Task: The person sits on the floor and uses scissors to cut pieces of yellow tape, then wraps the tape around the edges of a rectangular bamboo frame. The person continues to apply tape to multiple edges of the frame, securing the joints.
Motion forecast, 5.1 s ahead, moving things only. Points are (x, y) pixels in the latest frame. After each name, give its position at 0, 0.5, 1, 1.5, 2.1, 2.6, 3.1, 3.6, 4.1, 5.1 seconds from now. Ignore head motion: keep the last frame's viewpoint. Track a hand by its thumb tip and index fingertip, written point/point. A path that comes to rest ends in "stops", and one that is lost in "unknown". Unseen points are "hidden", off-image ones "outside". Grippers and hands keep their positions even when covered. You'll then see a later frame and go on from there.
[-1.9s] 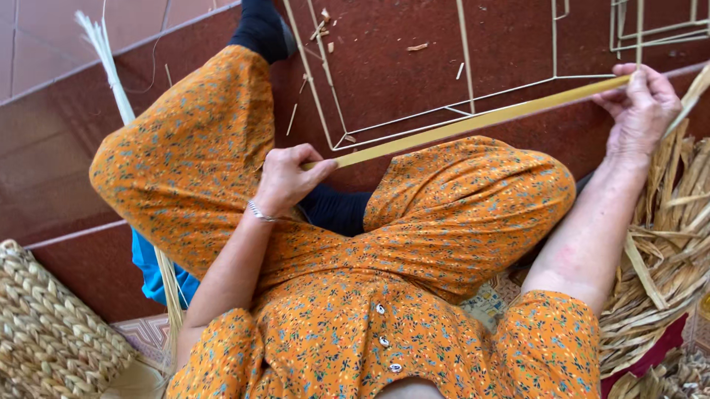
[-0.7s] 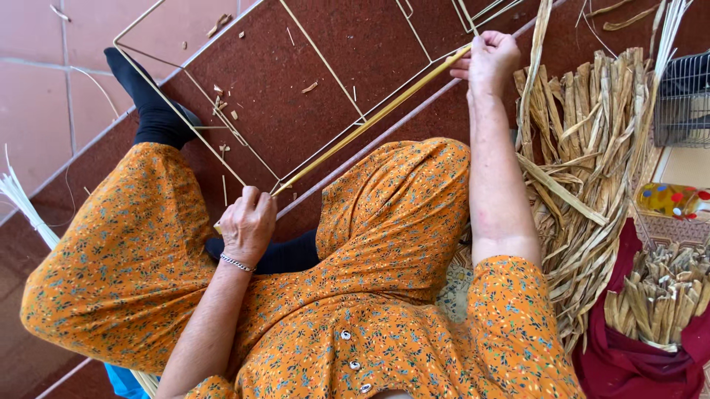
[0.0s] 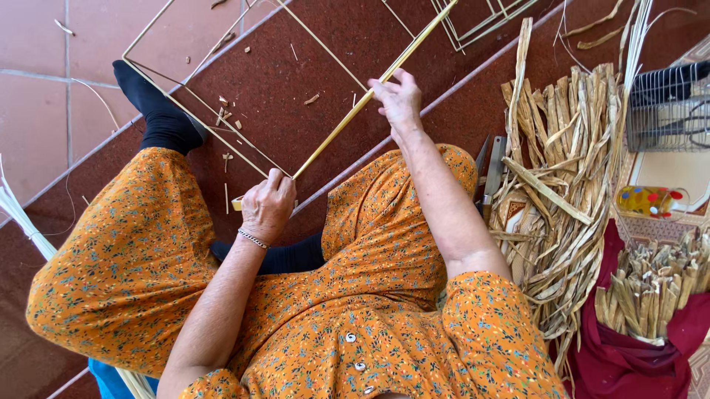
rectangular wire basket frame: (300, 50) (297, 54) (300, 48) (255, 43) (240, 43) (233, 62) (234, 61) (257, 58) (256, 59) (262, 49)
roll of yellow tape: (244, 204) (247, 198) (250, 196) (285, 186) (322, 148) (328, 152) (283, 136) (267, 135) (165, 165) (237, 189)
left hand: (291, 181)/(286, 187) (290, 183)/(292, 178) (295, 179)/(294, 177) (328, 161)/(321, 165) (317, 162)/(323, 129) (341, 183)/(332, 172) (295, 151)/(287, 148) (276, 132)/(274, 134) (170, 157)/(158, 162) (286, 177)/(283, 180)
right hand: (373, 84)/(395, 72) (378, 78)/(383, 68) (351, 112)/(379, 86) (331, 81)/(340, 47) (327, 106)/(330, 111) (327, 89)/(324, 91) (331, 92)/(330, 103) (353, 101)/(354, 87) (357, 93)/(357, 80) (396, 53)/(405, 53)

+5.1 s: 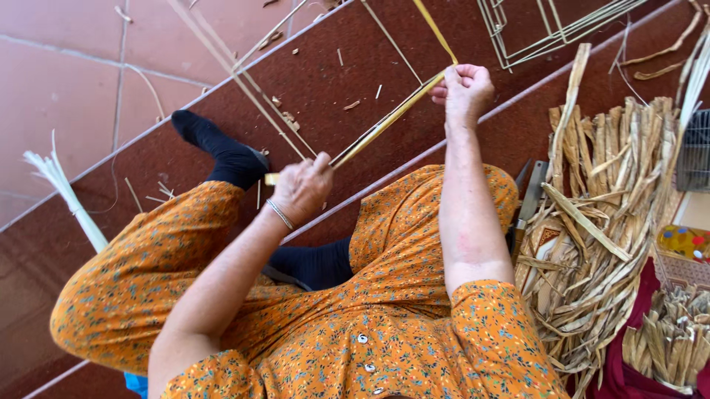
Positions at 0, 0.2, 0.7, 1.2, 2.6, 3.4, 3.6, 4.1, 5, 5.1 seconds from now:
rectangular wire basket frame: (322, 50) (305, 43) (295, 44) (288, 39) (298, 44) (327, 36) (326, 40) (326, 40) (331, 45) (337, 44)
roll of yellow tape: (280, 180) (303, 183) (318, 179) (336, 171) (369, 136) (387, 114) (341, 120) (189, 133) (184, 111) (191, 131)
left hand: (327, 174)/(324, 176) (353, 179)/(346, 181) (364, 168)/(356, 175) (378, 150)/(373, 151) (387, 160)/(369, 165) (398, 121)/(378, 122) (349, 120)/(339, 122) (168, 120)/(177, 124) (196, 102)/(186, 94) (199, 104)/(195, 102)
right hand: (449, 65)/(457, 65) (438, 65)/(452, 55) (400, 98)/(415, 76) (380, 128)/(383, 122) (427, 84)/(421, 96) (449, 108)/(456, 91) (452, 102)/(461, 82) (454, 99)/(464, 81) (451, 95)/(463, 78) (461, 92)/(474, 74)

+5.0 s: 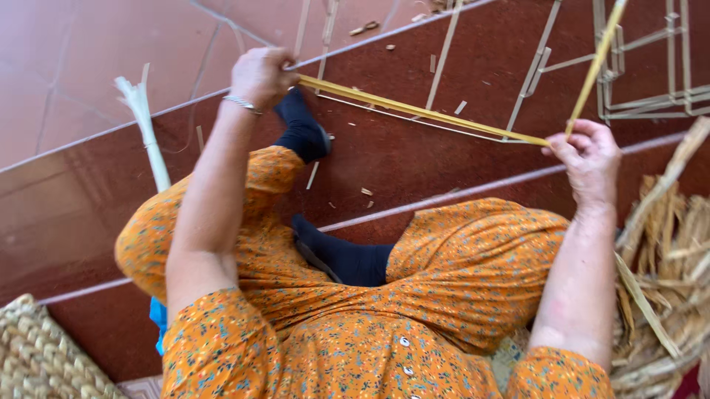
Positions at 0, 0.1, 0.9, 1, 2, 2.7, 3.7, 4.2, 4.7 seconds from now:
rectangular wire basket frame: (444, 55) (450, 56) (468, 60) (467, 57) (464, 47) (438, 46) (411, 37) (413, 58) (413, 57)
roll of yellow tape: (283, 84) (283, 105) (366, 191) (363, 183) (341, 186) hidden (376, 187) (432, 177) (418, 164)
left hand: (297, 78)/(290, 67) (300, 81)/(295, 78) (383, 182)/(368, 183) (383, 182)/(367, 182) (391, 174)/(384, 177) (395, 169)/(387, 172) (425, 163)/(418, 165) (434, 195)/(427, 176) (431, 192)/(412, 193)
right hand: (556, 140)/(572, 125) (566, 139)/(586, 124) (570, 105)/(568, 100) (552, 112)/(551, 108) (484, 127)/(506, 115) (427, 141)/(425, 135) (436, 137)/(434, 144) (458, 128)/(448, 139) (463, 122)/(453, 135)

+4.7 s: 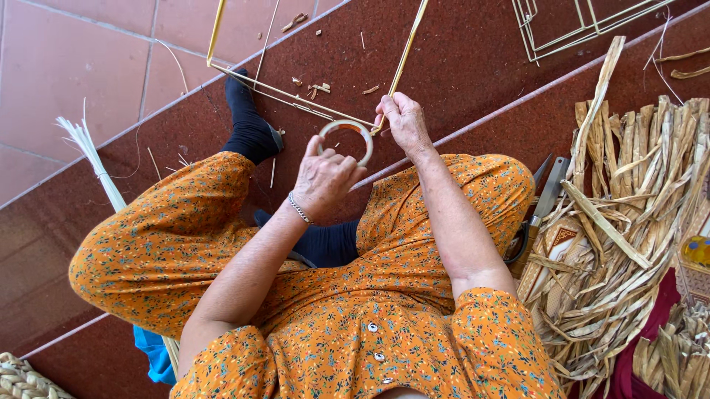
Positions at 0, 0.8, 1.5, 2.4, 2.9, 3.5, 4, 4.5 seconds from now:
rectangular wire basket frame: (319, 42) (350, 38) (340, 46) (342, 49) (343, 46) (368, 47) (356, 27) (347, 12)
roll of yellow tape: (345, 144) (340, 127) (293, 142) (236, 129) (209, 123) (261, 144) (258, 152) (274, 148)
left hand: (364, 168)/(348, 174) (357, 128)/(337, 133) (284, 138)/(286, 144) (254, 109)/(250, 100) (256, 116)/(259, 115) (297, 143)/(304, 135) (293, 148)/(293, 150) (286, 150)/(264, 126)
right hand: (385, 95)/(380, 110) (432, 96)/(428, 107) (417, 122)/(424, 109) (418, 122)/(433, 88) (355, 118)/(359, 119) (464, 105)/(465, 107) (370, 127)/(370, 127) (286, 138)/(288, 115)

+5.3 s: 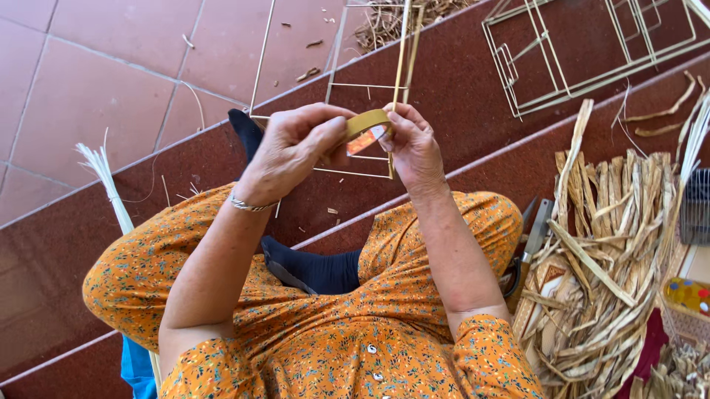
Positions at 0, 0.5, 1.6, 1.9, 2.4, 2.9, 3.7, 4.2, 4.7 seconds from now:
rectangular wire basket frame: (338, 67) (357, 71) (362, 96) (366, 95) (363, 84) (310, 65) (301, 65) (306, 72) (293, 78)
roll of yellow tape: (365, 131) (360, 170) hidden hidden (263, 156) (352, 180) (350, 180) (388, 190) (376, 183)
left hand: (342, 123)/(356, 123) (356, 163)/(356, 165) (292, 150)/(273, 135) (289, 153)/(301, 149) (312, 171)/(310, 171) (409, 177)/(395, 184) (403, 170)/(396, 169) (382, 206)/(382, 181) (382, 213)/(370, 215)
right hand: (396, 114)/(389, 110) (403, 155)/(412, 141) (410, 162)/(425, 153) (401, 166)/(408, 159) (421, 143)/(433, 141) (445, 87)/(438, 96) (403, 147)/(395, 156) (415, 147)/(403, 160) (428, 130)/(419, 148)

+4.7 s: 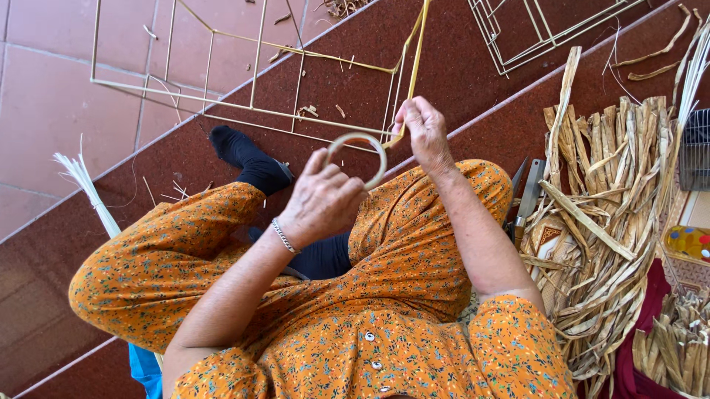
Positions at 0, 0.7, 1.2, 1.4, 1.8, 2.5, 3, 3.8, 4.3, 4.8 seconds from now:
rectangular wire basket frame: (255, 55) (264, 47) (293, 41) (299, 52) (309, 56) (312, 55) (351, 42) (353, 53) (352, 41) (350, 45)
roll of yellow tape: (355, 162) (356, 127) (238, 127) (201, 144) (158, 164) hidden hidden hidden hidden hidden
left hand: (365, 194)/(352, 197) (355, 131)/(344, 132) (213, 120)/(219, 130) (168, 139)/(180, 146) (151, 147)/(152, 153) (165, 136)/(150, 126) (268, 165)/(266, 164) (253, 159)/(250, 157) stops
right hand: (408, 100)/(401, 120) (426, 99)/(427, 97) (451, 77)/(454, 78) (455, 80)/(459, 79) (456, 81)/(461, 81) (460, 69)/(464, 69) outside/(518, 1) (419, 72)/(419, 85) (509, 39)/(516, 43) (368, 96)/(378, 94)

